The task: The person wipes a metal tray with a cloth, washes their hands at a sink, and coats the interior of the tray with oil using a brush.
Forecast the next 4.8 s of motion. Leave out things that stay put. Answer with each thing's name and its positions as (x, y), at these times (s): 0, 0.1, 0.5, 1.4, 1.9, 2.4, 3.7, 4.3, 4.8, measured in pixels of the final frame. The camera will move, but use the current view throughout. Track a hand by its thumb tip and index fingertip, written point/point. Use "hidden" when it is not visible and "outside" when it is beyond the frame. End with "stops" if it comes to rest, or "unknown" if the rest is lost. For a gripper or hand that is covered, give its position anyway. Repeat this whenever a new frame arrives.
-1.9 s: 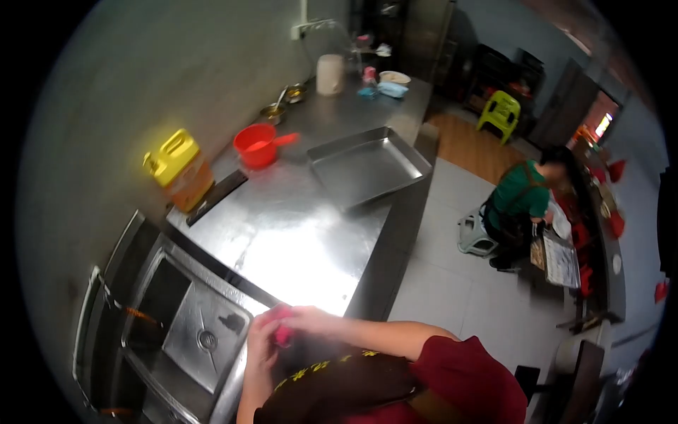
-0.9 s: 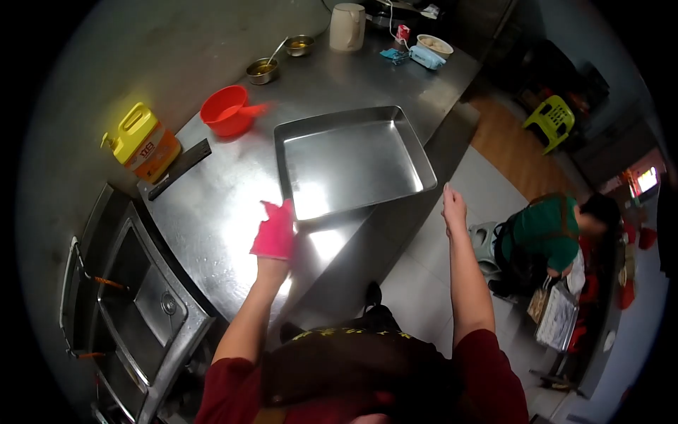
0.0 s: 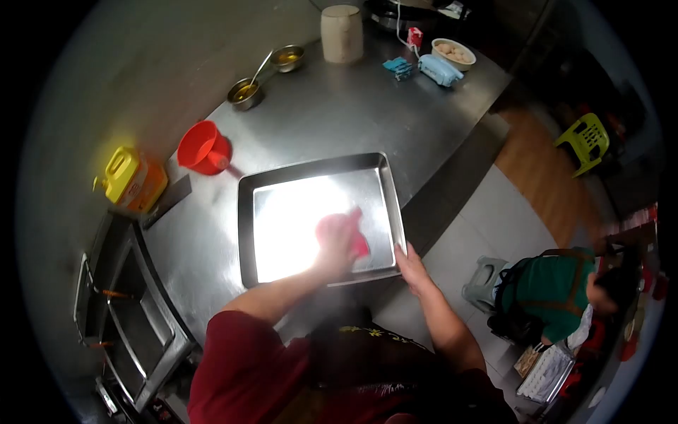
rectangular metal tray: (318, 220) (319, 219) (319, 219) (320, 226) (315, 226) (317, 225) (334, 174) (393, 181) (438, 285)
pink cloth: (345, 233) (369, 226) (391, 192) (266, 174) (242, 261) (244, 202) (280, 242) hidden hidden
red plastic scoop: (204, 148) (204, 148) (204, 148) (202, 150) (188, 152) stops
left hand: (360, 252)/(357, 219) (370, 241)/(372, 215) (393, 198)/(391, 182) (251, 180)/(257, 166) (243, 277)/(238, 272) (259, 213)/(256, 198) (278, 247)/(274, 243) (388, 227)/(401, 230) (438, 285)/(445, 291)
right hand: (396, 247)/(397, 241) (391, 251)/(397, 239) (388, 264)/(392, 239) (395, 259)/(395, 252) (401, 258)/(398, 255) (394, 261)/(392, 258) (411, 210)/(405, 210) (424, 283)/(417, 276) (418, 385)/(414, 378)

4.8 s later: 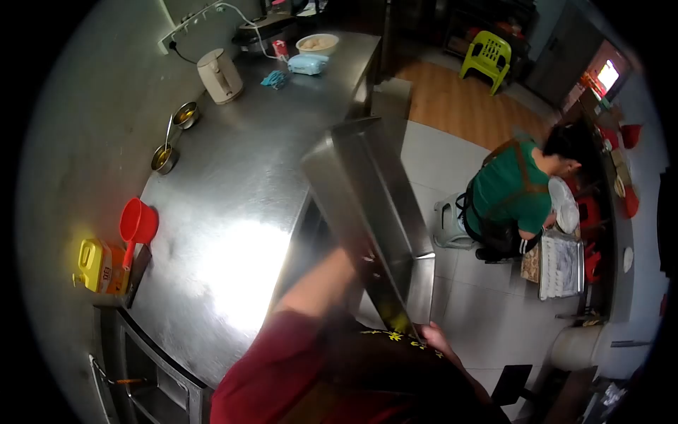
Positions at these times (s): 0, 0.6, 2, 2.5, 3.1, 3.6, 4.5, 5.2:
rectangular metal tray: (373, 228) (449, 316) (559, 418) outside hidden hidden hidden outside
left hand: (371, 227)/(381, 228) (309, 194)/(316, 186) (548, 415)/(544, 417) outside outside unknown
right hand: (414, 331)/(408, 327) (439, 368)/(440, 368) outside unknown

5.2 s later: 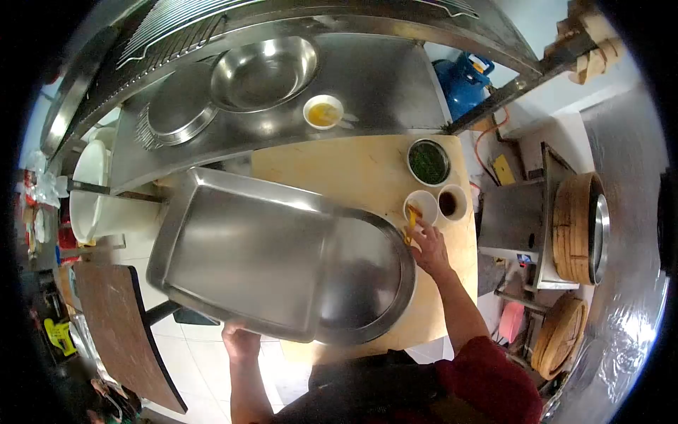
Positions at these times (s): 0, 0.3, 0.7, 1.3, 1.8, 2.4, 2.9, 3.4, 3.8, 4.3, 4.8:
rectangular metal tray: (249, 254) (260, 236) (260, 219) (268, 210) (259, 213) (263, 226) (266, 217) (258, 212) (254, 216) (228, 316) (236, 421)
yellow-handled brush: (411, 220) (430, 212) (352, 110) (347, 106) (316, 253) (299, 168) (335, 128) (343, 106) (338, 145) (318, 251) (342, 341)
left hand: (241, 323)/(242, 301) (249, 300)/(252, 279) (252, 282)/(255, 259) (262, 265)/(266, 246) (266, 279)/(265, 256) (279, 292)/(270, 269) (267, 283)/(264, 262) (260, 277)/(258, 251) (263, 281)/(254, 254) (283, 385)/(253, 357) outside
right hand: (421, 244)/(415, 226) (442, 207)/(439, 206) (363, 100)/(361, 101) (352, 98)/(350, 99) (310, 240)/(302, 237) (286, 169)/(285, 165) (339, 122)/(334, 122) (339, 100)/(339, 102) (350, 124)/(343, 127) (327, 288)/(318, 287) (339, 381)/(337, 380)

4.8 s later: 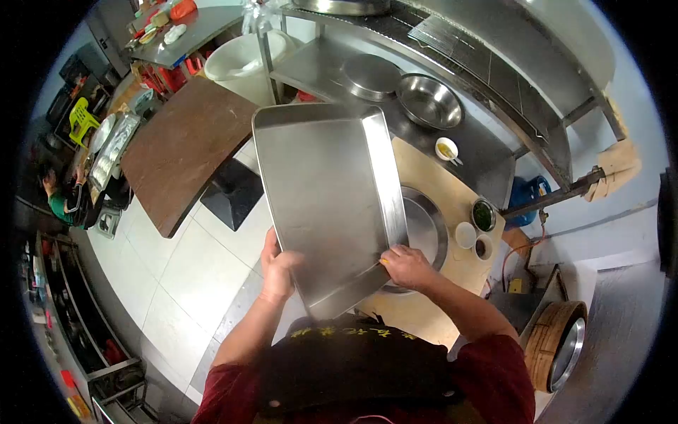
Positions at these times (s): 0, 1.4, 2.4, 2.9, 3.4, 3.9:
rectangular metal tray: (328, 204) (363, 217) (358, 213) (356, 209) (344, 202) (339, 205)
yellow-handled brush: (383, 261) (388, 138) (375, 137) (315, 272) (334, 269) (349, 194)
left hand: (295, 257)/(292, 221) (309, 278)/(314, 236) (301, 270)/(311, 239) (285, 260)/(302, 236) (287, 257)/(295, 227) (289, 253)/(292, 218)
right hand: (391, 257)/(390, 256) (405, 149)/(403, 142) (390, 150)/(388, 140) (337, 261)/(329, 259) (356, 255)/(351, 249) (369, 200)/(365, 196)

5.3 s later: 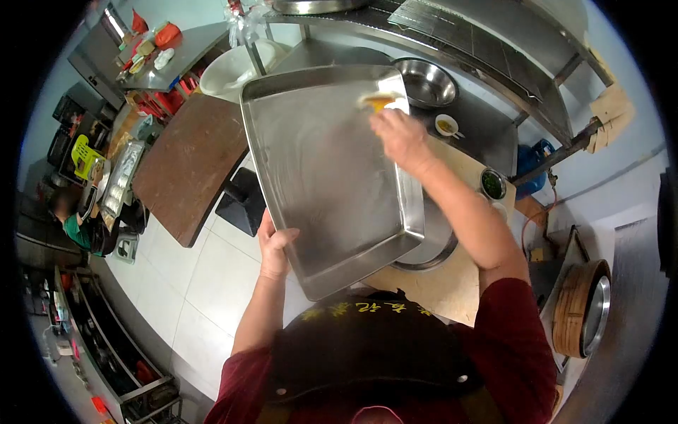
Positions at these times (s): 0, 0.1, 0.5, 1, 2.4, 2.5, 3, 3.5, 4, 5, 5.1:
rectangular metal tray: (334, 175) (333, 175) (320, 174) (313, 166) (314, 157) (319, 158) (319, 159) (327, 162) (317, 163) (332, 173) (342, 176)
yellow-handled brush: (378, 105) (386, 114) (390, 205) (392, 197) (365, 224) (339, 233) (385, 199) (371, 219) (345, 244) (382, 120) (369, 104)
left hand: (292, 233)/(290, 199) (292, 235)/(289, 200) (284, 232)/(279, 198) (280, 231)/(275, 198) (286, 229)/(277, 194) (289, 227)/(279, 192) (291, 229)/(277, 189) (294, 226)/(280, 187) (290, 220)/(282, 193) (297, 229)/(292, 200) (305, 229)/(300, 200)
right hand: (380, 137)/(373, 130) (386, 145)/(382, 140) (398, 206)/(396, 204) (395, 209)/(394, 202) (358, 209)/(361, 210) (338, 225)/(341, 226) (390, 205)/(390, 200) (370, 215)/(373, 214) (348, 233)/(346, 236) (398, 119)/(395, 117) (380, 109)/(379, 104)

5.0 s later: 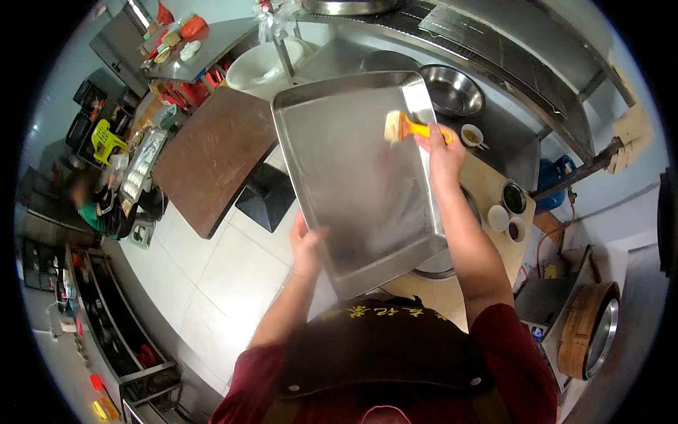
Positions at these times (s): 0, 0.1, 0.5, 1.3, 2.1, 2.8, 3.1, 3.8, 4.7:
rectangular metal tray: (360, 178) (369, 182) (378, 181) (380, 180) (370, 181) (367, 180) (359, 180) (356, 177) (352, 175)
yellow-handled brush: (412, 128) (400, 112) (341, 109) (374, 108) (416, 129) (390, 103) (367, 136) (334, 230) (362, 248)
left hand: (322, 231)/(318, 202) (329, 232)/(327, 203) (335, 237)/(332, 208) (340, 237)/(335, 203) (333, 236)/(321, 194) (322, 235)/(317, 200) (317, 236)/(311, 202) (306, 225)/(306, 202) (307, 227)/(305, 196)
right hand: (428, 128)/(425, 126) (412, 117)/(410, 112) (362, 124)/(360, 113) (389, 125)/(389, 115) (427, 124)/(425, 118) (401, 123)/(398, 114) (386, 141)/(380, 134) (349, 227)/(339, 223) (377, 239)/(371, 235)

